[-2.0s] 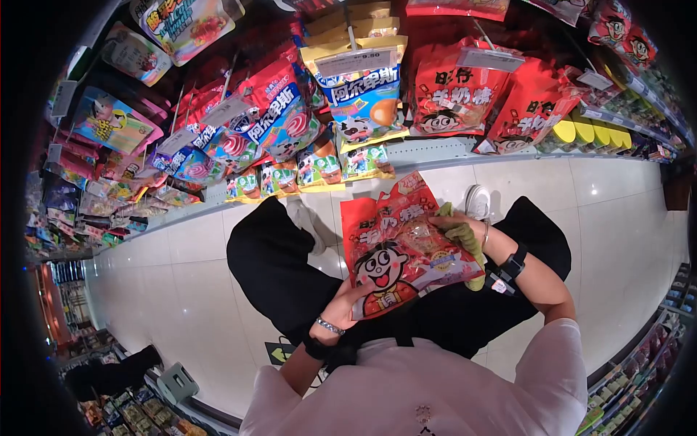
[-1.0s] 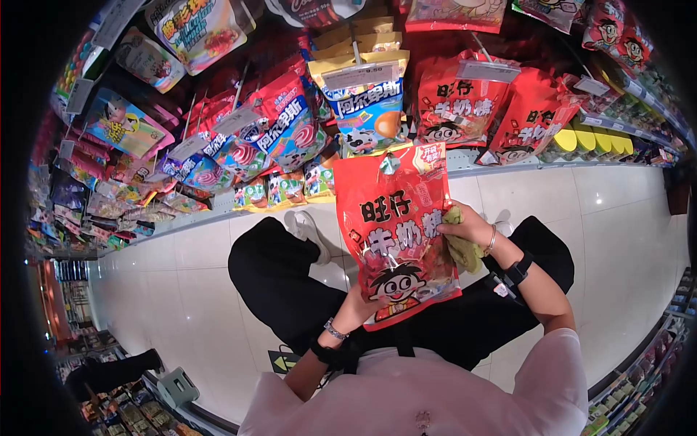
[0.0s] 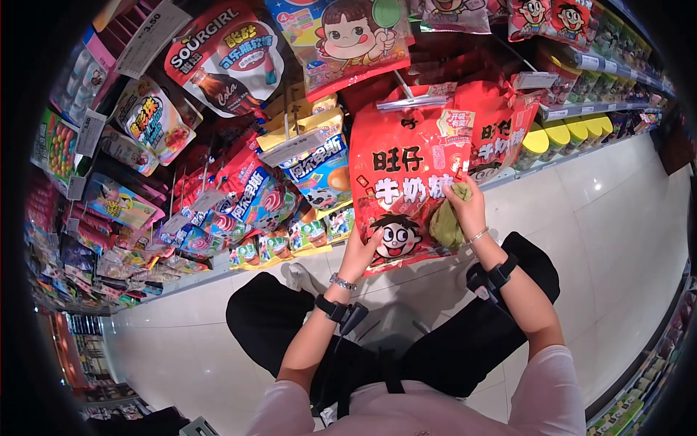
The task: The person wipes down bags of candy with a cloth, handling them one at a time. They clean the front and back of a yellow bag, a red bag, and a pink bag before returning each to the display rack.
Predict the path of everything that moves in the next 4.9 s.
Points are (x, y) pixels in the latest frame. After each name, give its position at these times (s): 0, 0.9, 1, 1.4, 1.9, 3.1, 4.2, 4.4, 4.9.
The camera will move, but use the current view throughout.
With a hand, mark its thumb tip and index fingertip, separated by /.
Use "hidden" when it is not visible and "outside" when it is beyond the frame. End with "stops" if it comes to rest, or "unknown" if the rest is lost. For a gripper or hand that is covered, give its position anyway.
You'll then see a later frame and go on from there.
red milk candy bag: (407, 183) (409, 167) (411, 161) (416, 155) (410, 157) (414, 159) (405, 157) (406, 157) (395, 162)
green cloth: (448, 219) (443, 195) (443, 191) (435, 197) (410, 216) (405, 206) (396, 196) (399, 194) (414, 175)
left hand: (382, 232)/(375, 217) (390, 205)/(384, 195) (388, 205)/(380, 196) (360, 247)/(361, 239) (331, 252)/(336, 246) (321, 266)/(325, 259) (322, 261)/(324, 250) (322, 261)/(324, 250) (332, 262)/(335, 251)
right hand: (445, 188)/(449, 179) (441, 166)/(447, 162) (443, 163)/(450, 159) (437, 167)/(458, 152) (400, 188)/(425, 168) (402, 185)/(437, 166) (397, 176)/(415, 169) (401, 174)/(415, 168) (401, 148)/(427, 147)

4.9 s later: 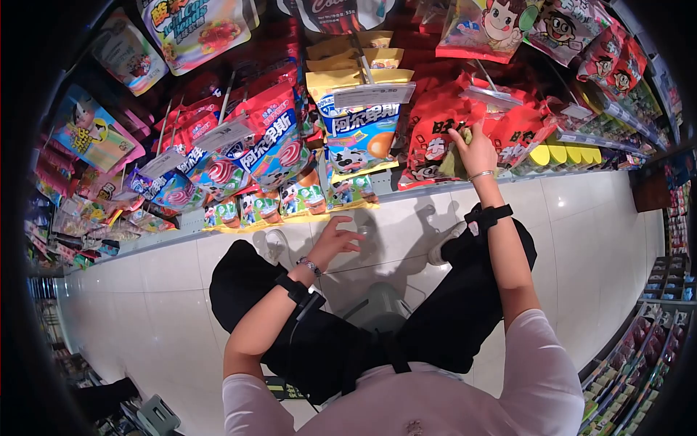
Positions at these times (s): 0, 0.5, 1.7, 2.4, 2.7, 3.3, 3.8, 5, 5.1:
red milk candy bag: (438, 142) (437, 137) (433, 189) (371, 230) (376, 249) (395, 262) (394, 251) (391, 225) (392, 223)
green cloth: (454, 159) (445, 156) (435, 210) (406, 226) (428, 251) (443, 257) (444, 260) (444, 245) (444, 245)
left hand: (352, 234)/(351, 222) (355, 235)/(354, 223) (363, 243)/(353, 218) (366, 248)/(361, 237) (361, 259)/(363, 255) (367, 260)/(380, 265) (373, 264)/(378, 261) (373, 271)/(376, 262) (374, 270)/(377, 259)
right hand: (451, 130)/(470, 136) (446, 129)/(460, 126) (429, 185)/(441, 183) (394, 194)/(396, 199) (395, 235)/(404, 228) (415, 228)/(415, 231) (425, 229)/(426, 238) (430, 226)/(432, 226) (431, 225)/(433, 226)

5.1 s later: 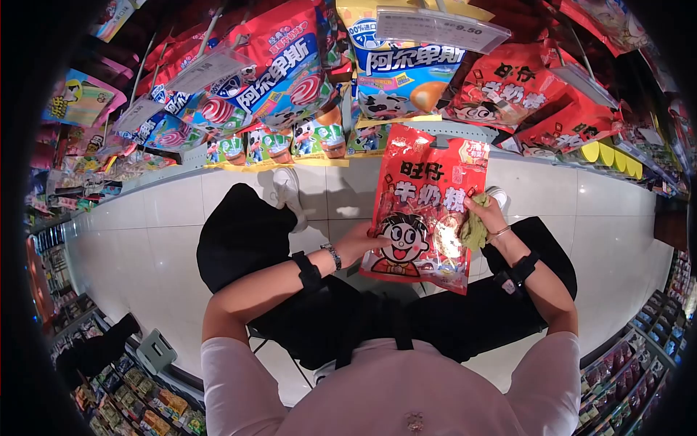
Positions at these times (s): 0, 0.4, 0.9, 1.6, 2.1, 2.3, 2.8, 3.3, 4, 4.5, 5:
red milk candy bag: (428, 207) (430, 209) (451, 202) (506, 132) (500, 105) (492, 99) (507, 112) stops
green cloth: (475, 226) (478, 228) (508, 232) (545, 187) (530, 151) (527, 137) (505, 166) (435, 121) (410, 199) (387, 207) hidden
left hand: (391, 241)/(396, 227) (395, 244)/(399, 232) (410, 250)/(414, 227) (459, 187)/(450, 172) (450, 159)/(445, 137) (406, 193)/(406, 159) (363, 143)/(353, 109) (379, 125)/(386, 110) (359, 199)/(355, 196) (332, 187)/(337, 184) (328, 186)/(337, 179)
right hand: (465, 200)/(467, 200) (469, 202)/(471, 202) (499, 211)/(496, 209) (556, 152)/(555, 159) (543, 119)/(541, 124) (543, 112)/(546, 116) (506, 132)/(519, 136) (451, 87)/(449, 89) (378, 192)/(378, 190) (362, 197)/(368, 187) (398, 165)/(397, 171)

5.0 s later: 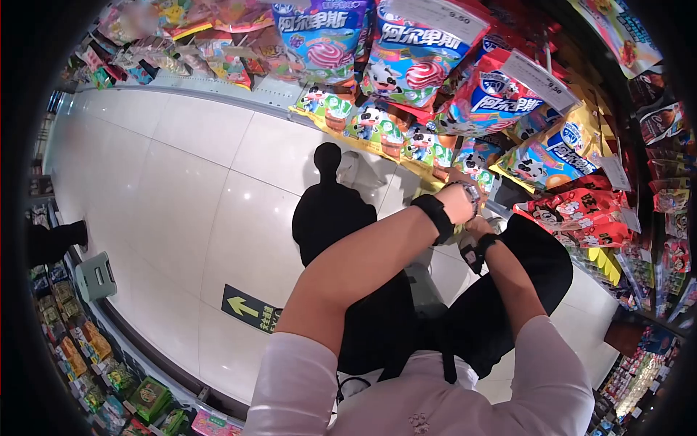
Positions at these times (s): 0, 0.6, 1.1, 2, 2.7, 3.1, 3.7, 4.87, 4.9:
green cloth: hidden hidden (479, 282) (550, 298) (559, 245) (551, 237) (532, 230) stops
yellow and blue candy bag: (477, 163) (485, 167) (497, 241) (556, 235) (502, 207) (492, 210) (509, 210) (527, 218) (524, 215)
left hand: (467, 205)/(469, 202) (452, 204)/(452, 199) (451, 210)/(447, 206) (495, 181)/(495, 192) (484, 193)/(464, 155) (490, 210)/(469, 167) (511, 203)/(490, 165) (520, 235)/(520, 177) (520, 234)/(520, 177)
right hand: (464, 206)/(457, 210) (488, 182)/(480, 183) (518, 253)/(511, 249) (599, 231)/(586, 220) (596, 227)/(587, 221) (574, 238)/(554, 215) (544, 211)/(565, 196) (559, 201)/(545, 199) (550, 204)/(541, 198)

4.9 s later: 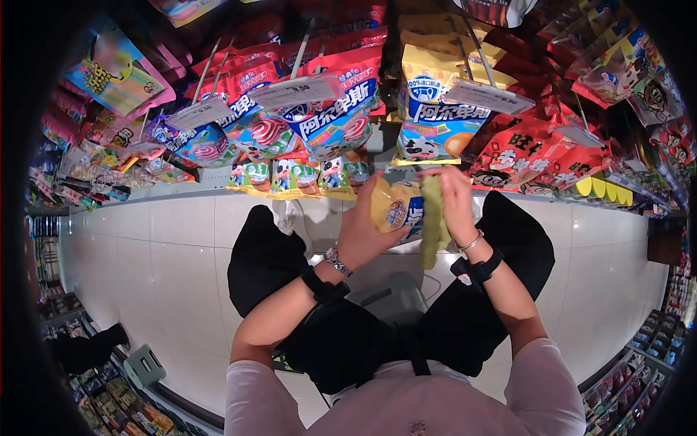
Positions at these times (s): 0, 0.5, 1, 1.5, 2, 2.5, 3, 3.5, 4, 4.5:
green cloth: (432, 221) (427, 237) (442, 260) (442, 257) (433, 261) (436, 257) (425, 264) (429, 257) (422, 188) (400, 198)
yellow and blue candy bag: (401, 210) (404, 225) (389, 230) (389, 236) (384, 239) (379, 243) (379, 252) (392, 235) (379, 173) (370, 178)
left hand: (407, 230)/(378, 174) (408, 243)/(403, 195) (411, 236)/(410, 213) (408, 224)/(403, 220) (403, 233)/(403, 229) (398, 229)/(396, 228) (398, 226)/(396, 224) (387, 225)/(388, 207) (383, 230)/(388, 222) (377, 229)/(381, 221)
right hand: (443, 178)/(433, 176) (419, 204)/(420, 195) (423, 224)/(418, 221) (420, 225)/(420, 220) (414, 233)/(416, 226) (414, 231)/(410, 221) (408, 261)/(395, 226) (423, 225)/(420, 226) (421, 162)/(419, 166) (406, 177)/(416, 169)

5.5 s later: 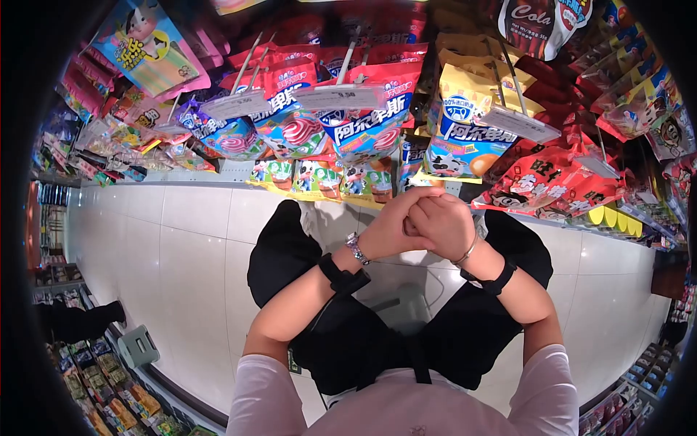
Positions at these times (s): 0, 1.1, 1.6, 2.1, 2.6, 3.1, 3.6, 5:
green cloth: hidden (439, 270) (452, 224) (463, 214) (478, 205) (443, 197) (404, 199) (389, 175)
left hand: (437, 252)/(440, 193) (437, 226)/(442, 217) (427, 164)/(420, 151) (455, 170)/(443, 147) (445, 176)/(442, 165) (385, 162)/(389, 162) (341, 157)/(343, 158) (365, 181)/(340, 152)
right hand: (413, 225)/(415, 215) (401, 247)/(399, 238) (441, 193)/(450, 191) (478, 177)/(461, 173) (498, 180)/(485, 168) (463, 172)/(454, 164) (419, 170)/(412, 165) (394, 157)/(407, 116)

